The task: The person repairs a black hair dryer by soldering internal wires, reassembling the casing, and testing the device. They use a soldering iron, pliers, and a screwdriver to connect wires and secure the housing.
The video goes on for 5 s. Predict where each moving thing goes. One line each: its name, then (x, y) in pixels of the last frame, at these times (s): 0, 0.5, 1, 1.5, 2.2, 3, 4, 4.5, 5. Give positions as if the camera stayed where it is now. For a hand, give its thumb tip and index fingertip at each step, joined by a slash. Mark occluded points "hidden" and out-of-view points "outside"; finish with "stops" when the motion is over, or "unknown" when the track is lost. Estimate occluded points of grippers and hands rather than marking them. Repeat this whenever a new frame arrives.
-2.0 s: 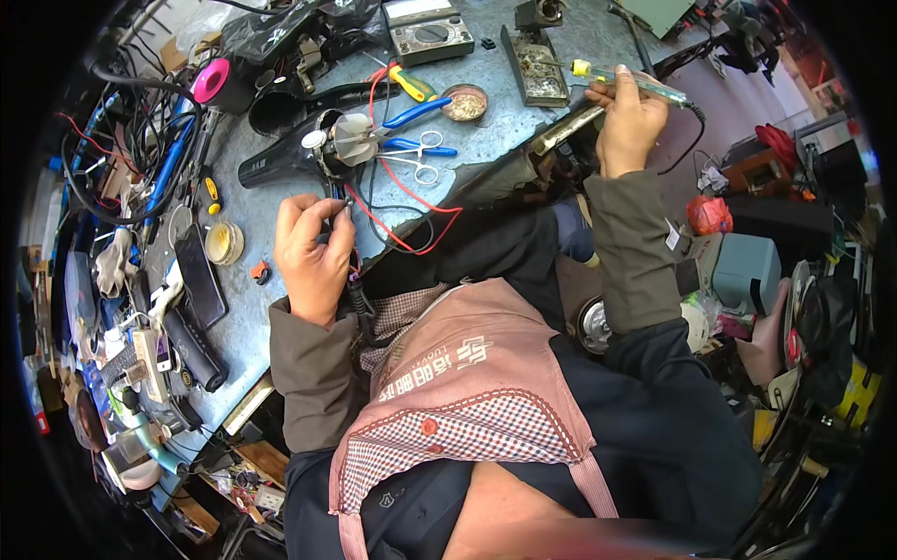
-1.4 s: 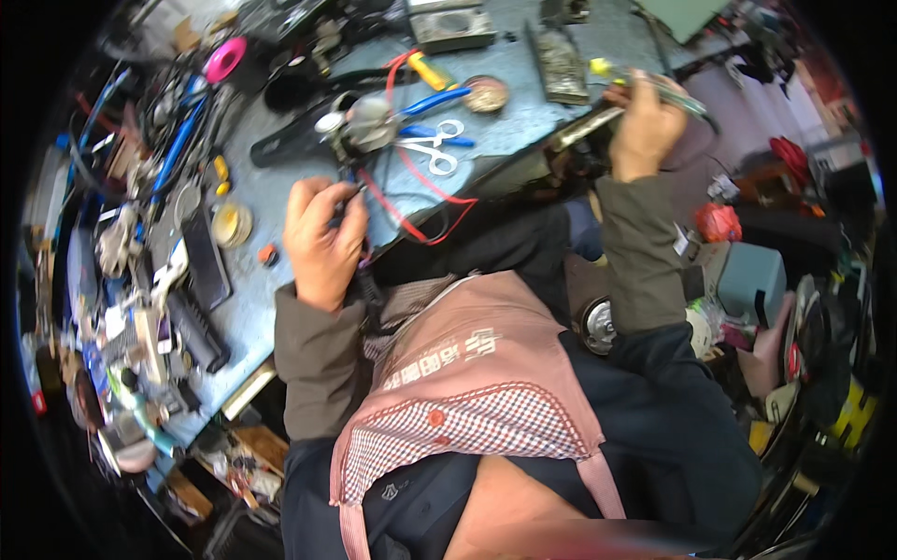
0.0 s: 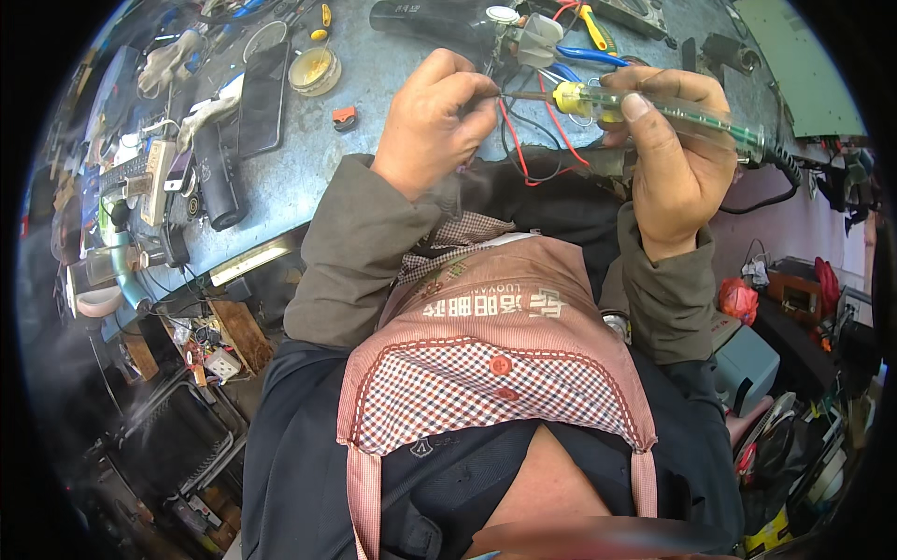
soldering iron with clear green handle: (638, 108) (638, 101) (645, 102) (784, 138) (773, 96) stops
black hair dryer body with exposed fan and wires: (484, 31) (483, 31) (483, 31) (488, 28) (483, 31) (475, 25) (440, 20) stops
left hand: (489, 104)/(491, 92) (492, 104)/(491, 92) (493, 103)/(492, 93) (481, 101)/(482, 92) (482, 103)/(483, 92) (466, 103)/(453, 68) (453, 99)/(447, 88) (441, 98)/(433, 88) (437, 97)/(417, 74)
right hand: (635, 99)/(642, 79) (637, 90)/(639, 68) (643, 88)/(654, 69) (811, 143)/(813, 139) (764, 93)/(765, 88) (499, 91)/(506, 49) (458, 95)/(448, 72) (459, 96)/(451, 79) (450, 90)/(444, 82)

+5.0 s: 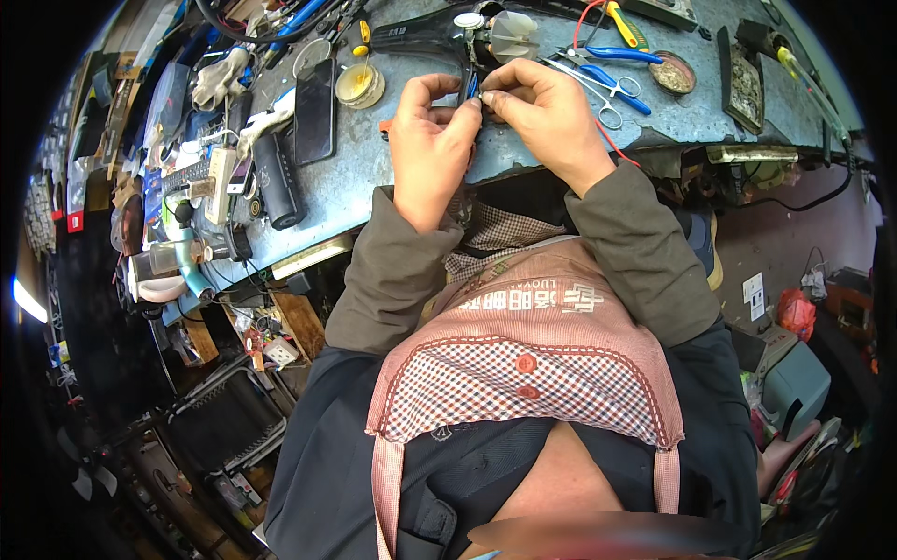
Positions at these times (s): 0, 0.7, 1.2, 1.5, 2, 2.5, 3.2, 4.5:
black hair dryer body with exposed fan and wires: (467, 35) (465, 38) (461, 39) (462, 39) (462, 32) (441, 31) (412, 32) (478, 25)
thin flux applicator stick: hidden hidden hidden hidden (363, 64) (355, 55) (362, 41) (511, 89)
left hand: (476, 105)/(455, 84) (470, 95)/(456, 74) (469, 97)/(458, 77) (475, 97)/(474, 88) (473, 90)/(471, 74) (503, 82)/(505, 78) (496, 81)/(504, 73) (483, 84)/(489, 65)
right hand: (488, 98)/(482, 90) (489, 93)/(479, 86) (484, 90)/(474, 85) (482, 89)/(474, 85) (501, 87)/(497, 82) (381, 38)/(358, 34) (401, 29)/(395, 19) (543, 103)/(541, 90)

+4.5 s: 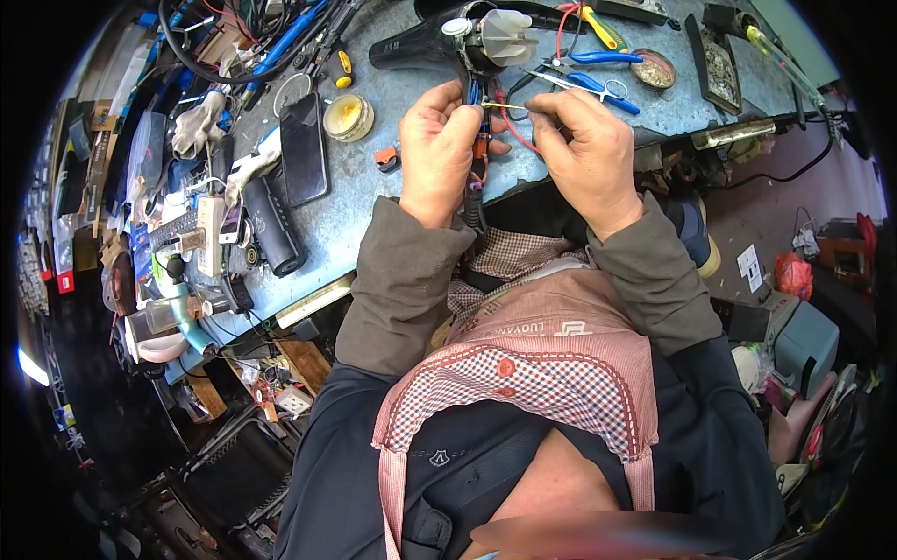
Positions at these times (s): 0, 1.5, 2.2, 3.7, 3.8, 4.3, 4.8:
thin flux applicator stick: (506, 106) (501, 97) hidden (347, 98) (347, 98) (347, 98) hidden
left hand: (476, 104)/(476, 84) (471, 104)/(480, 87) (474, 103)/(480, 88) (473, 108)/(474, 84) (473, 108)/(474, 84) (472, 106)/(477, 84) (451, 112)/(456, 92)
right hand: (538, 116)/(535, 104) (526, 110)/(526, 103) (429, 88)/(422, 71) (485, 99)/(479, 96) (486, 99)/(480, 96) (484, 94)/(479, 96) (722, 93)/(718, 82)

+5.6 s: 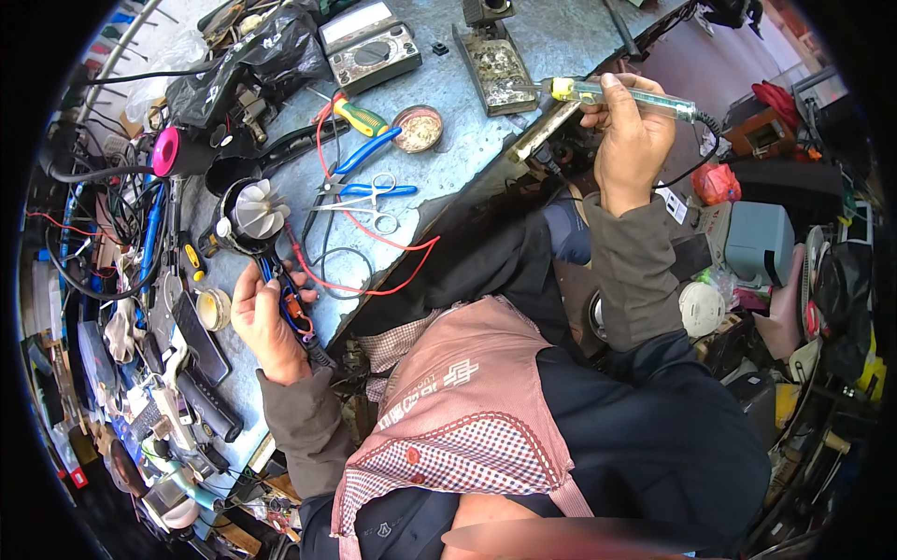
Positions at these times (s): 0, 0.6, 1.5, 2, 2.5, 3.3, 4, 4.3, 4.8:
soldering iron with clear green handle: (610, 95) (602, 88) (592, 64) (583, 63) (585, 61) (521, 61) (305, 221) (305, 219) (307, 210)
black hair dryer body with exposed fan and wires: (248, 221) (248, 222) (253, 224) (254, 224) (255, 223) (237, 214) (227, 220) stops
right hand: (609, 78)/(612, 77) (603, 72)/(605, 74) (581, 50)/(595, 53) (569, 46)/(584, 53) (580, 41)/(590, 53) (559, 31)/(547, 39) (309, 182)/(319, 171) (312, 180)/(318, 168) (310, 169)/(315, 162)

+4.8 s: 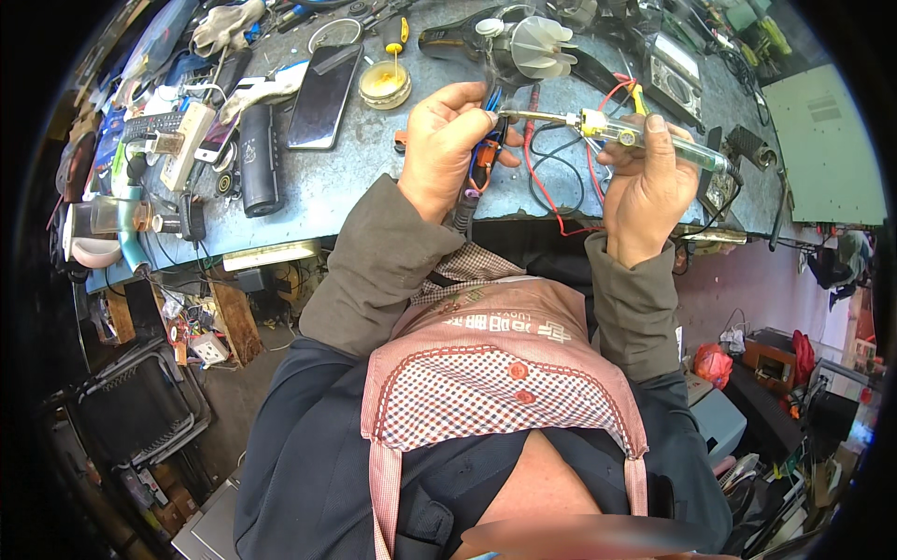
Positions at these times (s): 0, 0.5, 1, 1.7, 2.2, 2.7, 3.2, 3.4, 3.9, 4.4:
soldering iron with clear green handle: (634, 137) (635, 138) (635, 140) (632, 140) (642, 143) (644, 152) (629, 168) (639, 168) (713, 205) (783, 243)
black hair dryer body with exposed fan and wires: (512, 49) (510, 49) (509, 48) (508, 49) (508, 47) (499, 42) (500, 42) (502, 41) (494, 40) (481, 32)
left hand: (485, 112)/(502, 97) (484, 112)/(499, 96) (489, 112)/(495, 91) (487, 112)/(496, 92) (487, 111)/(493, 91) (473, 109)/(491, 94) (473, 108)/(492, 93) (474, 109)/(493, 93) (468, 112)/(486, 90) (425, 85)/(471, 96)
right hand: (659, 123)/(651, 118) (659, 122)/(649, 117) (659, 131)/(651, 122) (655, 132)/(650, 123) (672, 149)/(664, 131) (657, 168)/(661, 145) (625, 193)/(647, 168) (637, 196)/(658, 170) (720, 235)/(738, 213) (783, 262)/(794, 252)

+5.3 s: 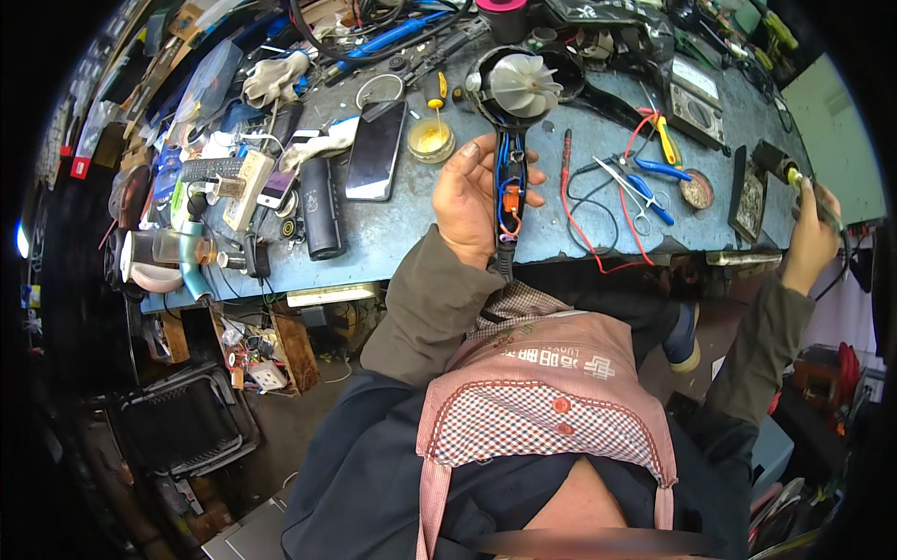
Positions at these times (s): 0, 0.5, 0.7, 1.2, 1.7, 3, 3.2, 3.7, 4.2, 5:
black hair dryer body with exposed fan and wires: (514, 90) (512, 84) (516, 87) (492, 88) (472, 99) (486, 90) (482, 84) (496, 87) (499, 99) (491, 97)
black hair dryer rear casing: (575, 80) (575, 80) (575, 80) (575, 80) (575, 80) (575, 80) (571, 81) (588, 13) (545, 71) (534, 90)
left hand: (465, 142)/(515, 135) (474, 151)/(511, 129) (478, 154)/(512, 131) (493, 163)/(506, 138) (474, 168)/(487, 145) (489, 166)/(505, 141) (489, 160)/(504, 128) (505, 166)/(514, 140) (515, 166)/(527, 135) (521, 166)/(539, 132)
right hand: (806, 179)/(812, 181) (805, 171)/(807, 174) (798, 170)/(806, 174) (805, 164)/(808, 166) (789, 166)/(799, 164) (673, 155)/(680, 138) (617, 120)/(622, 92) (588, 66)/(607, 46) (554, 163)/(590, 95) (537, 122)/(578, 38)

